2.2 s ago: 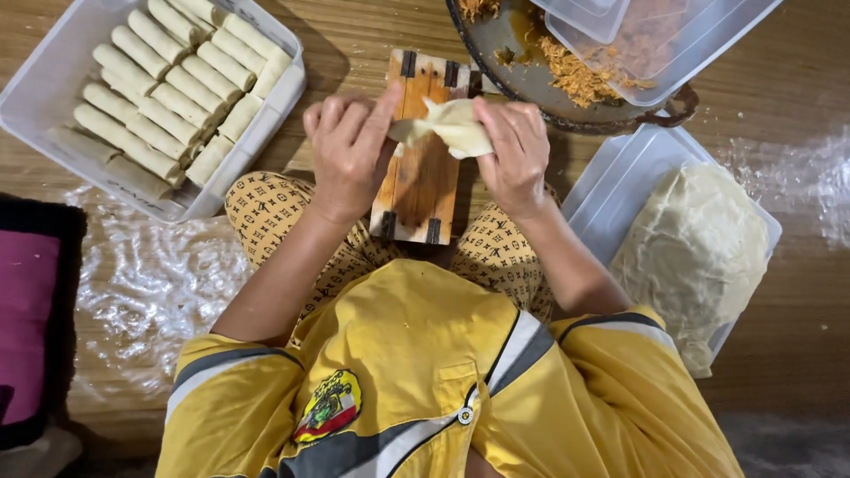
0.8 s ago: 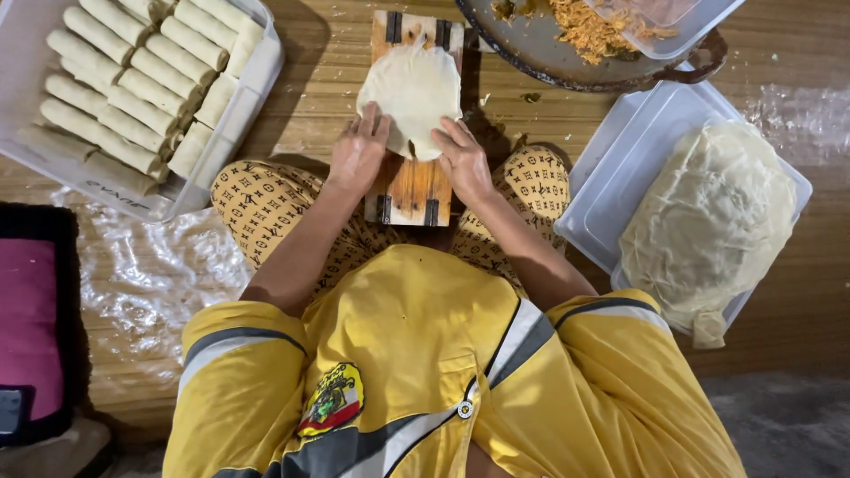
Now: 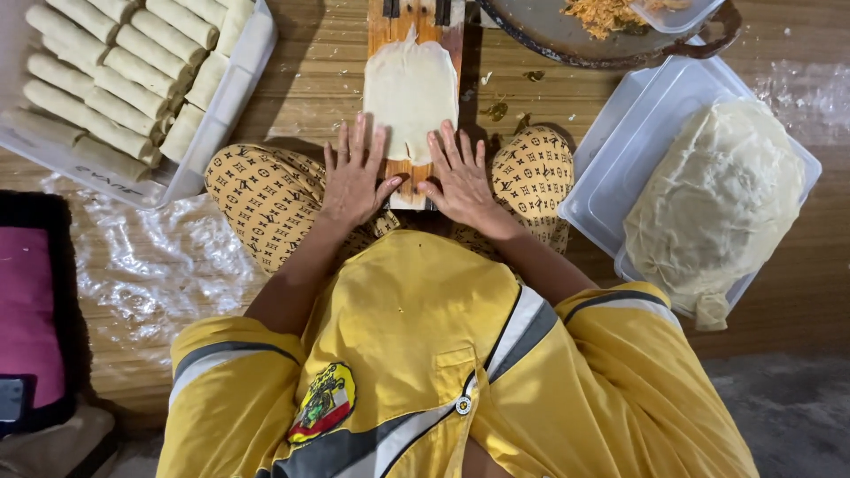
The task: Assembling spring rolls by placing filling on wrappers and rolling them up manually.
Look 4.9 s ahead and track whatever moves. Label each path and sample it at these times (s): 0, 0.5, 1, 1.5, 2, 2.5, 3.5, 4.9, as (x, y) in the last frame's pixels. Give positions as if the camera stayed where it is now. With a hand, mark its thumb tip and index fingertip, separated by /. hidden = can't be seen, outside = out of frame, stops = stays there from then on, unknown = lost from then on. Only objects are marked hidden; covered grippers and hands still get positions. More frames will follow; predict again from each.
wok of orange filling: (598, 29) (598, 29) (598, 29) outside outside (628, 40) stops
stacked clear plastic lids with spare wrappers: outside outside outside outside outside outside outside (654, 12)
left hand: (405, 174)/(383, 126) (403, 183)/(389, 134) (411, 183)/(396, 134) (407, 175)/(395, 128) (413, 34)/outside outside outside (324, 195)/(329, 179)
right hand: (419, 180)/(431, 134) (570, 23)/outside outside outside (614, 83)/(612, 80) outside outside (590, 19)/(587, 17)

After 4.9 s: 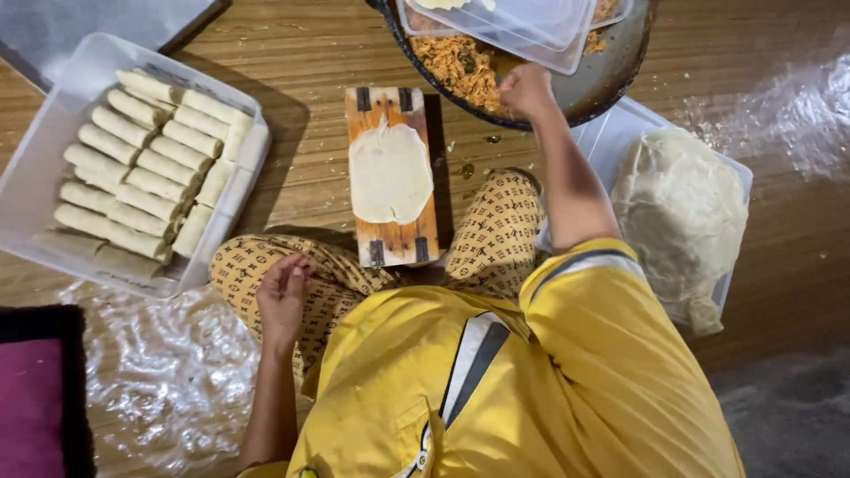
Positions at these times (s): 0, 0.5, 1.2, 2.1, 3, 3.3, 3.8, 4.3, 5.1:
portion of orange shredded filling: hidden (423, 158) (377, 220) stops
left hand: (297, 272)/(302, 258) (343, 245)/(347, 232) (367, 226)/(366, 215) (370, 236)/(370, 220) (376, 233)/(369, 203) (353, 224)/(349, 208) (330, 244)/(329, 228) (354, 233)/(356, 223) (340, 242)/(340, 234)
right hand: (507, 98)/(504, 97) (427, 158)/(424, 146) (391, 218)/(388, 212) (381, 229)/(375, 212) (498, 123)/(496, 125) (495, 131)/(503, 127) (510, 107)/(500, 97) (504, 108)/(504, 101) (498, 126)/(493, 120)

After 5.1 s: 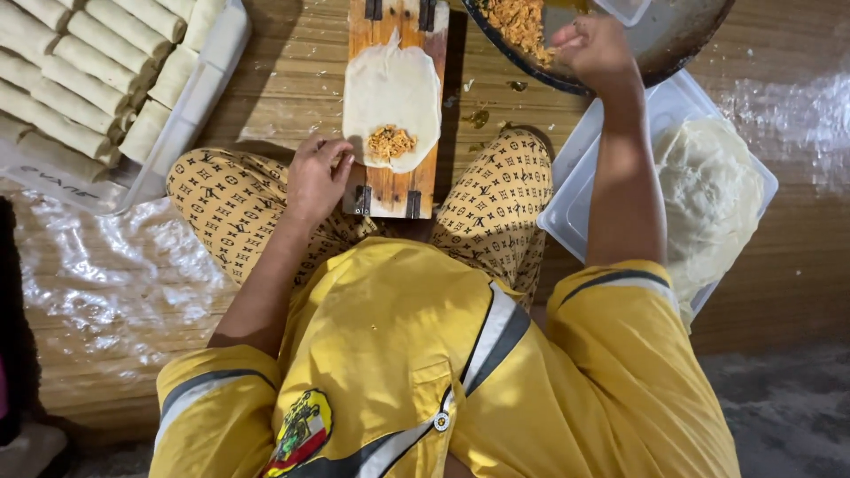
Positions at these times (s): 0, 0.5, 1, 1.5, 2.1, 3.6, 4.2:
left hand: (346, 159)/(347, 150) (378, 163)/(372, 137) (377, 155)/(380, 135) (386, 147)/(382, 128) (387, 153)/(385, 136) (374, 168)/(377, 170) (379, 160)/(378, 161)
right hand: (561, 53)/(555, 44) (400, 145)/(393, 143) (391, 163)/(389, 132) (406, 145)/(407, 143) (402, 149)/(403, 138) (417, 166)/(416, 171) (402, 165)/(404, 163)

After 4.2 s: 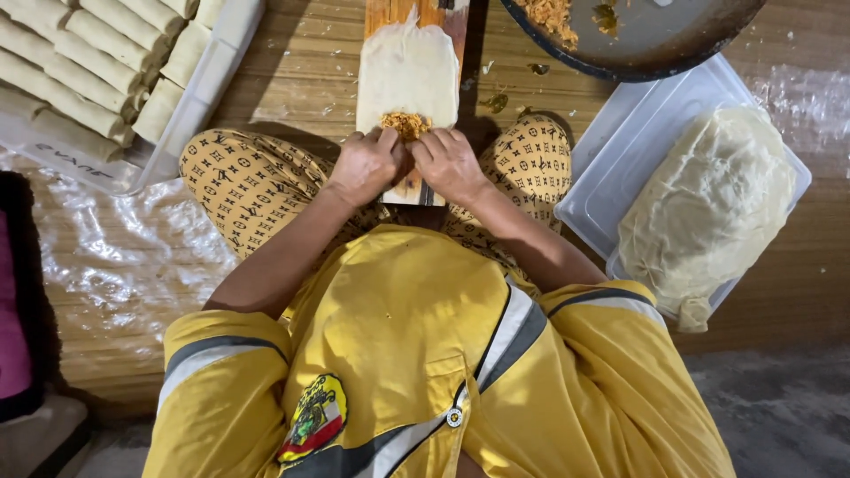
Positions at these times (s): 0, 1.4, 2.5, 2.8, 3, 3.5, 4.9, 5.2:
hinged wooden board: (410, 98) (410, 98) (410, 98) (410, 98) (410, 98) (432, 127) (395, 112) (395, 112)
left hand: (391, 143)/(390, 144) (404, 111)/(399, 116) (432, 156)/(426, 113) (435, 155)/(426, 113) (437, 151)/(437, 111) (418, 143)/(433, 117) (412, 139)/(422, 95) (387, 134)/(337, 101)
right hand: (415, 148)/(417, 147) (424, 113)/(424, 110) (435, 102)/(432, 100) (438, 107)/(432, 100) (446, 106)/(440, 96) (439, 180)/(451, 155) (454, 146)/(454, 125) (413, 124)/(408, 118)

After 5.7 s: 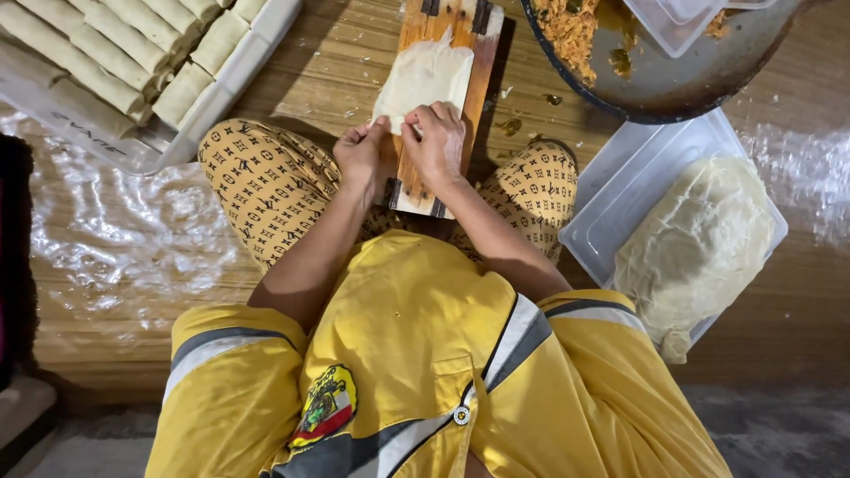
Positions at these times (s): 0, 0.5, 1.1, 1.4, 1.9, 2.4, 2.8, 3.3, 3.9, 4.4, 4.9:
spring roll wrapper: (424, 82) (435, 77) (429, 80) (425, 84) (426, 85) (432, 92) (438, 93) (441, 92) (447, 92) (450, 87) (447, 95)
left hand: (383, 118)/(377, 127) (427, 131)/(426, 128) (436, 146)/(423, 131) (437, 148)/(421, 133) (439, 150)/(429, 116) (435, 150)/(431, 108) (424, 148)/(425, 130) (427, 131)/(428, 125) (426, 140)/(432, 97) (436, 97)/(425, 89) (431, 121)/(428, 104)
right hand: (406, 123)/(410, 123) (424, 95)/(429, 82) (432, 85)/(440, 59) (434, 87)/(439, 50) (433, 86)/(434, 88) (462, 119)/(464, 117) (434, 150)/(442, 132) (451, 137)/(445, 130) (446, 139)/(452, 114) (465, 111)/(464, 102) (483, 74)/(487, 80)

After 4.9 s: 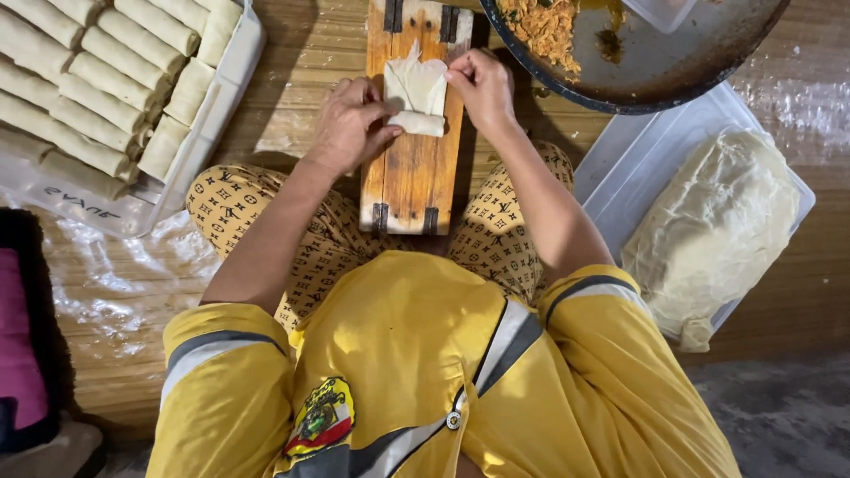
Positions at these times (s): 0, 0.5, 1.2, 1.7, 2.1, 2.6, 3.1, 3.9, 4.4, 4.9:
spring roll wrapper: (416, 98) (414, 94) (422, 88) (424, 62) (425, 30) (413, 83) (398, 161) (388, 157) (357, 146) (315, 142)
left hand: (401, 127)/(396, 110) (399, 119)/(393, 103) (408, 99)/(407, 73) (416, 78)/(408, 44) (409, 17)/(394, 6) (395, 68)/(398, 65) (386, 172)/(375, 119) (374, 158)/(370, 140) (345, 136)/(341, 134) (304, 137)/(304, 145)
right hand: (451, 72)/(455, 78) (420, 143)/(428, 113) (434, 106)/(441, 81) (438, 71)/(438, 47) (442, 36)/(439, 12) (435, 90)/(419, 66) (400, 183)/(403, 135) (388, 163)/(391, 149) (373, 137)/(363, 128) (328, 174)/(329, 131)

